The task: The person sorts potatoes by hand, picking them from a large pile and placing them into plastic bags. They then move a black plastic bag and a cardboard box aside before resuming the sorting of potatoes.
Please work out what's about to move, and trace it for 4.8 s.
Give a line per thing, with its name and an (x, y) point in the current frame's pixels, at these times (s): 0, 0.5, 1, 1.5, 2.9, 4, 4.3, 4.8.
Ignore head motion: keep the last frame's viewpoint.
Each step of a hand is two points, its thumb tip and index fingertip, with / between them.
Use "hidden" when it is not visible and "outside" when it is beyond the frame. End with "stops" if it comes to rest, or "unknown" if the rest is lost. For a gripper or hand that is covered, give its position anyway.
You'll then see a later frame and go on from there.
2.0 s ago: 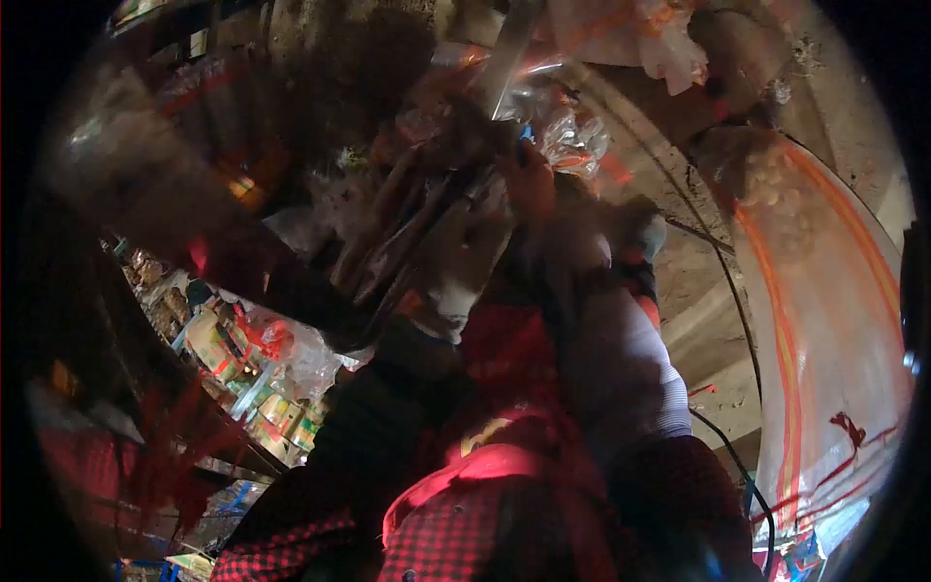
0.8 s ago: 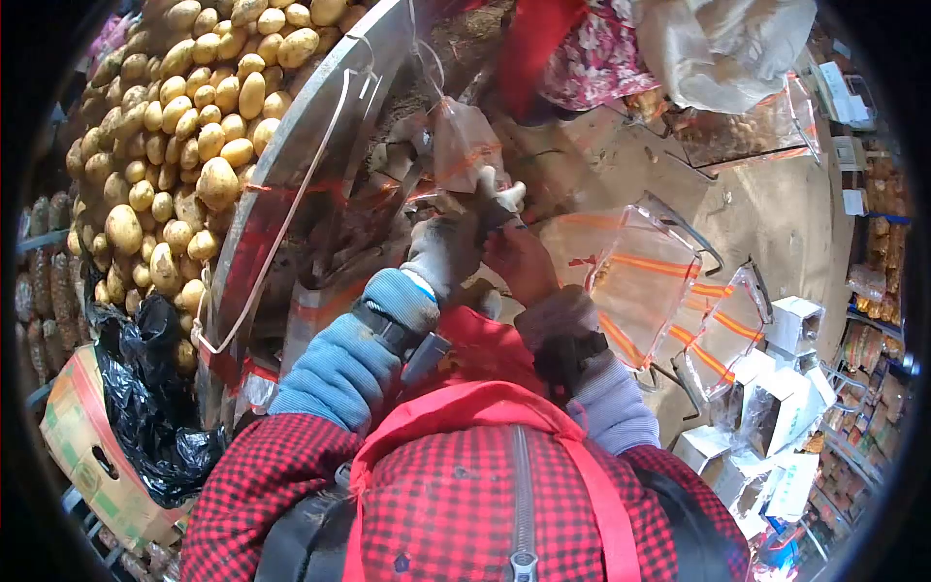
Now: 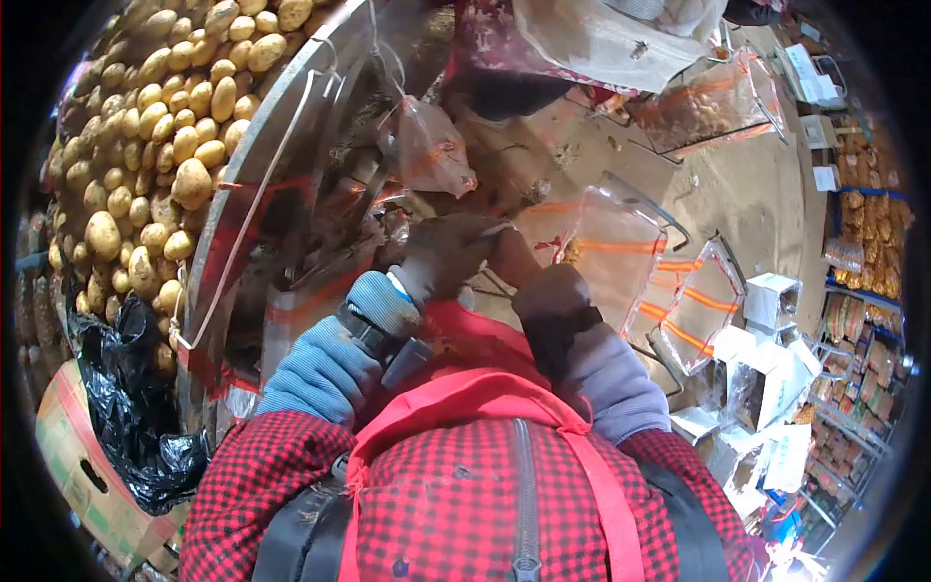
left hand: (495, 244)/(500, 226) (491, 282)/(479, 282) (483, 287)/(471, 277) (480, 285)/(474, 278) (413, 240)/(410, 230) (84, 257)/(98, 249) unknown
right hand: (475, 232)/(462, 223) (442, 233)/(429, 210) (439, 236)/(445, 222) (435, 228)/(429, 211) (401, 143)/(390, 152) outside outside unknown

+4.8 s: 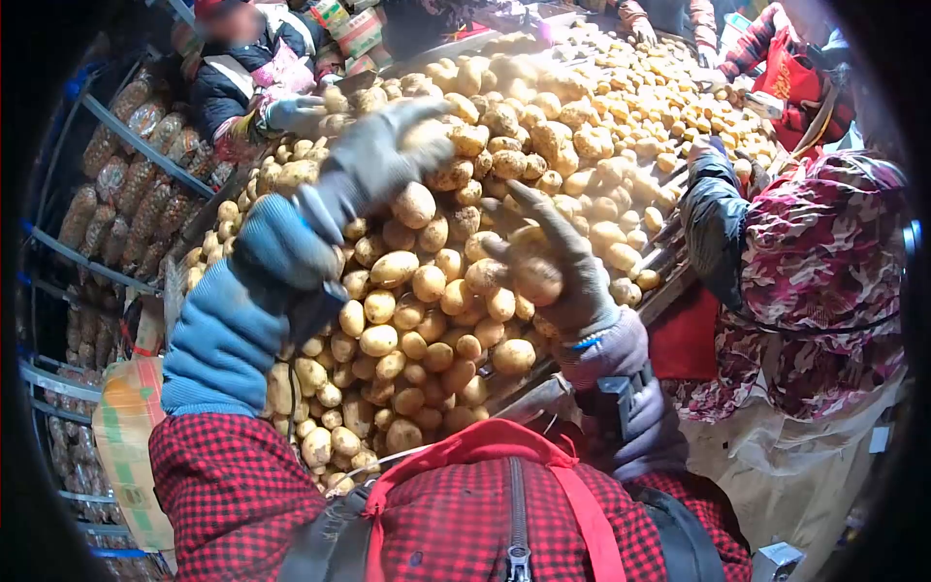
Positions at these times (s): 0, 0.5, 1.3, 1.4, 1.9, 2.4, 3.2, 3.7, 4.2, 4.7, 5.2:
large dark blemished potato: (537, 278) (586, 304) (600, 348) (612, 394) (673, 573) hidden hidden hidden hidden hidden hidden
oblong yellow potato: (425, 141) (585, 242) (626, 294) (640, 344) (705, 570) hidden hidden hidden hidden hidden hidden
round dirt-speckled potato: hidden hidden hidden hidden hidden hidden (294, 225) (439, 363) (489, 386) (477, 389) (463, 398)
oblong brownish potato: hidden hidden hidden hidden hidden hidden (440, 212) (440, 212) (460, 207) (455, 340) (442, 352)
left hand: (448, 151)/(451, 114) (495, 149)/(491, 114) (615, 288)/(626, 255) (633, 335)/(650, 302) (602, 416)/(632, 399) (590, 466)/(616, 445) (299, 211)/(310, 155) (416, 328)/(432, 241) (445, 246)/(450, 198) (233, 357)/(216, 320) (290, 403)/(264, 355)
right hand: (554, 210)/(516, 195) (620, 260)/(583, 225) (652, 313)/(612, 289) (671, 360)/(636, 329) outside/(705, 563) (703, 540)/(703, 523) (493, 378)/(455, 368) (504, 362)/(466, 326) (517, 346)/(471, 338) (493, 325)/(436, 323) (484, 337)/(424, 335)

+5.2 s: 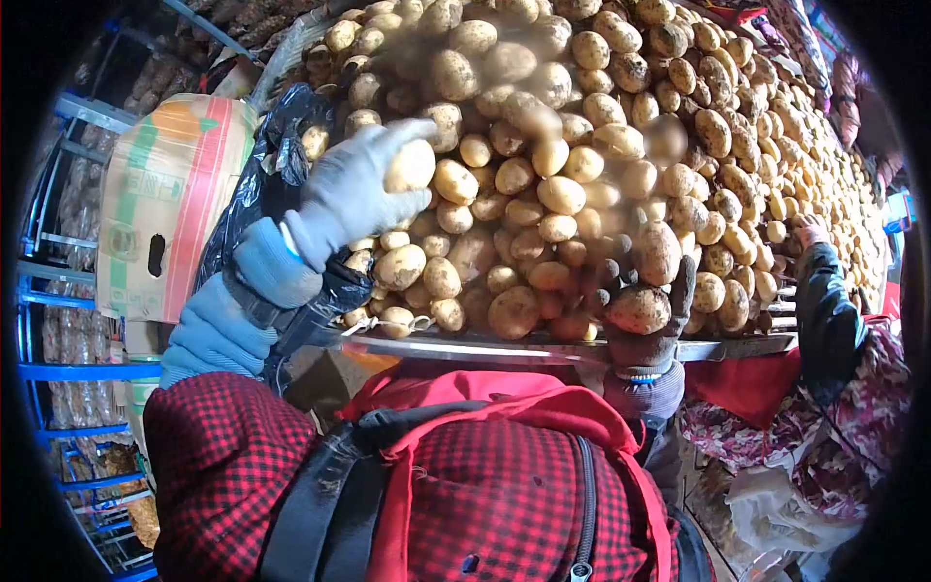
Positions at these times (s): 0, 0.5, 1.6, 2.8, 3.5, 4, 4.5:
round dirt-speckled potato: (637, 308) (643, 338) (704, 457) hidden hidden hidden hidden
oblong brownish potato: (658, 252) (676, 277) (746, 448) hidden hidden hidden hidden
large oval yellow potato: (409, 167) (625, 275) (728, 413) hidden hidden hidden hidden
large round potato: (514, 311) (514, 311) (514, 311) (514, 311) (514, 311) (523, 349) (595, 338)
left hand: (421, 199)/(426, 127) (655, 321)/(681, 247) (618, 172)/(656, 131) (628, 172)/(656, 129) (319, 249)/(324, 198) (501, 349)/(540, 331) (441, 263)/(476, 192)
right hand: (698, 266)/(640, 223) (720, 305)/(682, 245) (747, 469)/(755, 422) (642, 571)/(659, 556) (617, 331)/(585, 278) (615, 369)/(632, 323) (601, 353)/(609, 295)

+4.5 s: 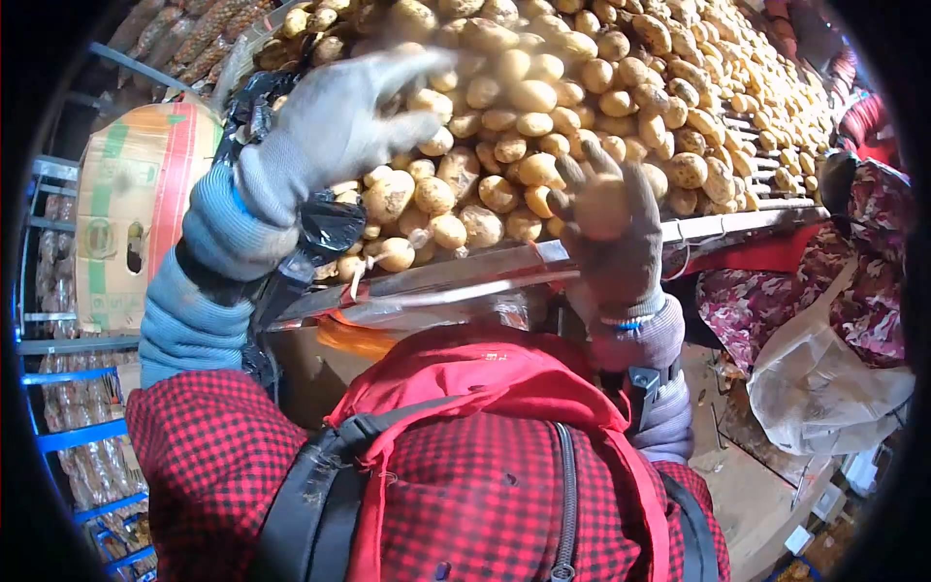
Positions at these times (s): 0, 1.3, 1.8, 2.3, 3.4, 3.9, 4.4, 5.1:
large round potato: (602, 208) (600, 231) (603, 234) (604, 237) (612, 348) (632, 439) (610, 535) outside
oval potato with brown patches: (388, 196) (600, 176) (604, 179) (603, 182) (637, 287) (666, 394) (638, 508) outside
pale potato with a dark blemish: (458, 172) hidden hidden (469, 191) (564, 247) (645, 384) (648, 523) (605, 514)
left hand: (439, 136)/(460, 71) (434, 194)/(470, 157) (450, 208)/(499, 143) (472, 224)/(501, 149) (558, 184)/(572, 246) (668, 336)/(640, 376) (648, 531)/(654, 509) (618, 514)/(615, 501)
right hand: (615, 204)/(604, 158) (641, 175)/(583, 149) (642, 188)/(585, 159) (652, 194)/(599, 153) (676, 332)/(639, 270) (670, 431)/(673, 384) (647, 547)/(649, 519) outside

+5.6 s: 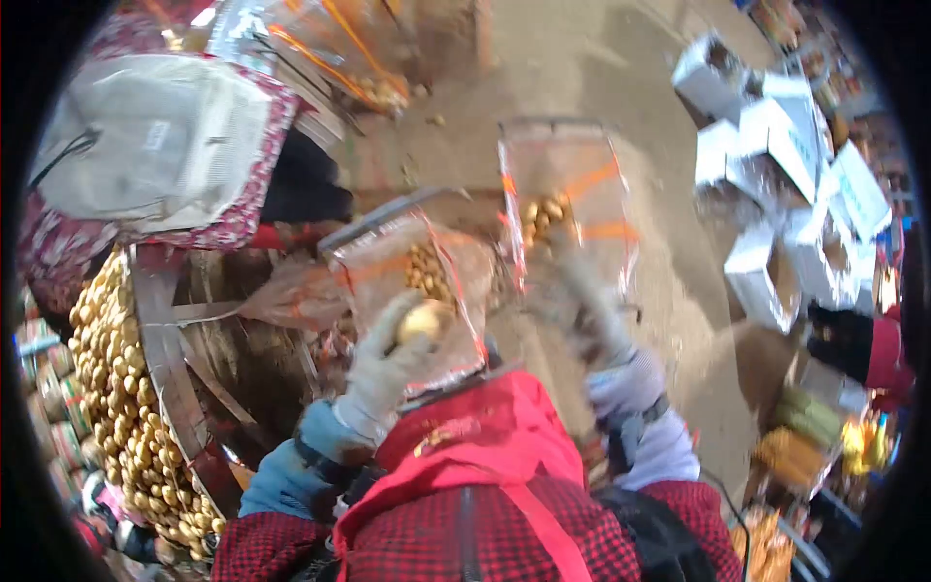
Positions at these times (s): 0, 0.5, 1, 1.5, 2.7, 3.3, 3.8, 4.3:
pale potato with a dark blemish: (423, 323) (470, 284) hidden hidden hidden hidden hidden hidden
left hand: (427, 339)/(420, 300) (354, 364)/(338, 321) (339, 412)/(338, 388) (238, 466)/(244, 461) unknown
right hand: (569, 257)/(550, 234) (484, 254)/(459, 260) (329, 111)/(329, 116) (226, 352)/(225, 334) (178, 519)/(184, 521) (185, 532)/(186, 527) (181, 503)/(178, 494) (181, 495)/(178, 488)

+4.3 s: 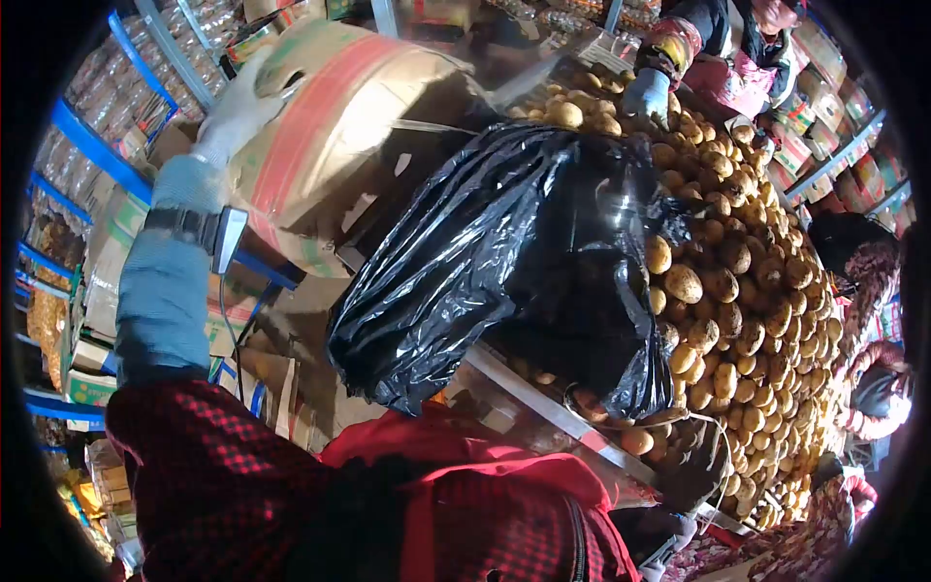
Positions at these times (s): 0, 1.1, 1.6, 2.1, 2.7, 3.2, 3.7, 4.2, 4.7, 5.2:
cardboard box with red and green stripes: (342, 138) (310, 253) (245, 271) (232, 240) (288, 116) (329, 74) (335, 65) (385, 81) hidden hidden
black plastic bag: (509, 262) (509, 262) (452, 274) (503, 177) (641, 209) (655, 217) (640, 195) (607, 180) (550, 195) (559, 142)
left hand: (279, 95)/(273, 49) (273, 254)/(250, 226) (186, 274)/(155, 247) (145, 198)/(130, 159) unknown
right hand: (697, 449)/(704, 431) (582, 382)/(610, 301) (416, 201)/(420, 175) (602, 59)/(587, 45) (798, 104)/(793, 93) (828, 121)/(828, 113) (799, 75)/(790, 64) (740, 39)/(715, 15) (794, 262)/(786, 217) (709, 410)/(714, 388)

